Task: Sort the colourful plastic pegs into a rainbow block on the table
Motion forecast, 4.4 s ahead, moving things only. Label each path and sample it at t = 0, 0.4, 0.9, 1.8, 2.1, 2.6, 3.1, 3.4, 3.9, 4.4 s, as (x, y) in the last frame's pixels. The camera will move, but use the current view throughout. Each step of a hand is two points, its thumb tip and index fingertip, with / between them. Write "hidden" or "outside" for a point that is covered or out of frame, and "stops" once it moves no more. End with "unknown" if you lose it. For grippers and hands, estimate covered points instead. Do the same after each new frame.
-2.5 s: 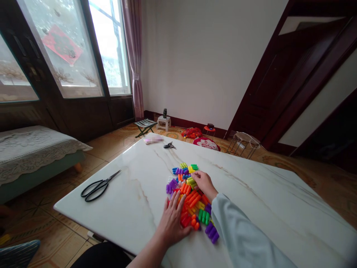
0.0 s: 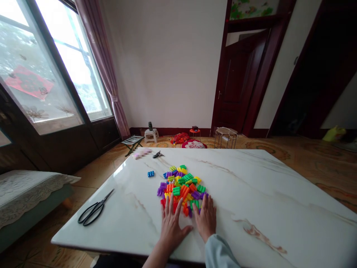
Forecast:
blue peg block: (151, 173) (151, 173) (151, 173) (160, 178) (159, 178) stops
green peg block: (195, 205) (186, 208) (186, 208) (186, 208) (186, 208) (186, 208) (186, 208) (185, 209) (184, 210) (177, 210)
purple peg block: (196, 212) (196, 212) (196, 212) (196, 212) (196, 212) (196, 212) (196, 212) (196, 212) (193, 215) (185, 216)
orange peg block: hidden hidden (177, 217) (177, 217) (177, 217) (177, 217) (177, 217) (177, 217) (167, 216) (158, 216)
left hand: (188, 224)/(182, 200) (184, 218)/(176, 196) (181, 213)/(172, 195) (157, 165)/(159, 169) (177, 162)/(176, 159) (182, 168)/(183, 166) (189, 181)/(191, 175) (201, 208)/(202, 195) (189, 210)/(189, 195) (184, 219)/(187, 209)
right hand: (195, 204)/(204, 195) (198, 187)/(202, 183) (202, 193)/(203, 184) (208, 201)/(208, 190) stops

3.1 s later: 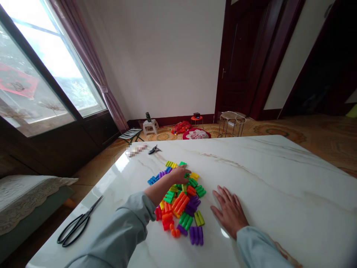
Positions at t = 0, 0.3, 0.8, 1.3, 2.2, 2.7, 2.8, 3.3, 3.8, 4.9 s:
green peg block: (186, 221) (185, 222) (183, 223) (174, 224) (159, 226) stops
purple peg block: (196, 235) (196, 235) (193, 234) (184, 234) (170, 234) stops
orange peg block: (175, 232) (175, 232) (162, 232) (150, 233) (137, 247) stops
green peg block: (200, 191) (200, 191) (200, 191) (200, 191) (200, 191) (200, 191) (198, 193) (186, 204) (183, 208) (183, 208)
left hand: (189, 182)/(191, 173) (204, 223)/(205, 202) (188, 226)/(188, 204) (183, 237)/(187, 223) (196, 230)/(201, 216) (209, 250)/(203, 219) stops
right hand: (214, 206)/(213, 192) (214, 205)/(213, 192) (215, 205)/(214, 192) (215, 204)/(214, 192) (215, 205)/(214, 192) (204, 194)/(203, 188) (199, 195)/(198, 190) (194, 186)/(192, 186) (195, 181)/(191, 177) (203, 171)/(199, 170)

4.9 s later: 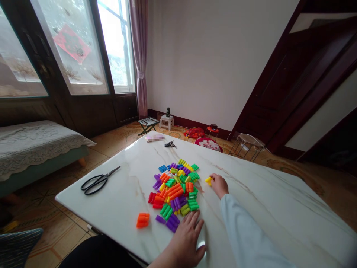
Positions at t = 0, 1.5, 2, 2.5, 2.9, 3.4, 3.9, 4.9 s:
yellow peg block: (209, 180) (210, 197) stops
yellow peg block: hidden hidden hidden (181, 184) (209, 195) (217, 182) (211, 178) (217, 203)
right hand: (213, 181)/(209, 178) (164, 201)/(166, 191) (169, 205)/(166, 194) (184, 184)/(183, 180) (205, 191)/(206, 192) (217, 184)/(216, 181) (207, 179)/(207, 176) (231, 227)/(234, 217)

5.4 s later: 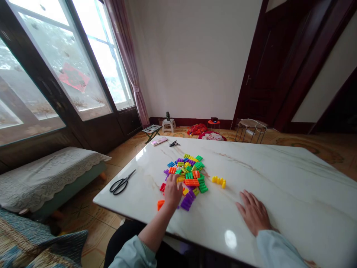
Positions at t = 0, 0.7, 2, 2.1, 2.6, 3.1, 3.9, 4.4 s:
yellow peg block: (175, 174) (178, 168) (213, 175) stops
yellow peg block: (181, 179) (181, 179) (181, 179) (181, 179) (181, 179) (182, 176) (203, 184) (213, 170)
left hand: (180, 183)/(180, 177) (178, 170)/(180, 168) (187, 172)/(189, 172) (180, 174)/(183, 173) (179, 181)/(184, 177) (180, 179)/(182, 175) (203, 188)/(205, 187) (210, 173)/(212, 171)
right hand: (239, 203)/(241, 194) (239, 202)/(240, 193) (240, 202)/(240, 194) (240, 203)/(240, 194) (240, 202)/(241, 194) (240, 202)/(240, 194) (223, 184)/(222, 179) (214, 170)/(214, 169)

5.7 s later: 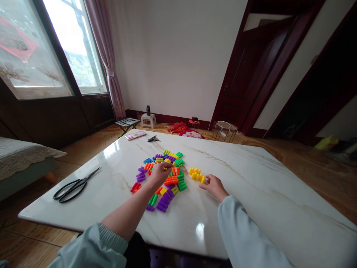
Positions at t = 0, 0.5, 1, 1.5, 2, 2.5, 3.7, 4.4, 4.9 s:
left hand: (171, 169)/(173, 168) (169, 170)/(172, 168) (161, 171)/(165, 169) (166, 172)/(169, 170) (169, 171)/(172, 169) (167, 170)/(170, 168) (160, 168)/(166, 161) (166, 170)/(170, 164) (165, 172)/(171, 165)
right hand: (201, 186)/(205, 178) (202, 181)/(201, 175) (200, 182)/(205, 170) (203, 173)/(202, 163) (194, 172)/(197, 177) (193, 176)/(193, 176) (195, 181)/(191, 182) stops

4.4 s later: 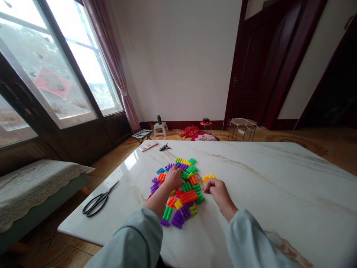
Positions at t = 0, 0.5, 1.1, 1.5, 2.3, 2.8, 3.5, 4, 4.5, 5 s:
yellow peg block: hidden (181, 181) (206, 185) (209, 184) (225, 183) (216, 182) (221, 180) stops
yellow peg block: (186, 163) (186, 163) (186, 163) (186, 163) (186, 163) (186, 163) hidden hidden (192, 161) (195, 168)
left hand: (179, 179)/(183, 173) (178, 182)/(184, 173) (200, 189)/(204, 183) (207, 188)/(210, 182) (208, 222)/(212, 206) (204, 200)/(208, 197) (190, 164)/(189, 158) (193, 168)/(189, 162) (190, 165)/(192, 162) (200, 170)/(196, 177)
right hand: (210, 190)/(206, 191) (211, 190)/(205, 190) (210, 189)/(206, 183) (211, 187)/(209, 185) (228, 186)/(226, 184) (223, 183)/(220, 181) (204, 212)/(202, 211) (202, 216)/(198, 213) (204, 214)/(200, 210) (208, 188)/(207, 181)

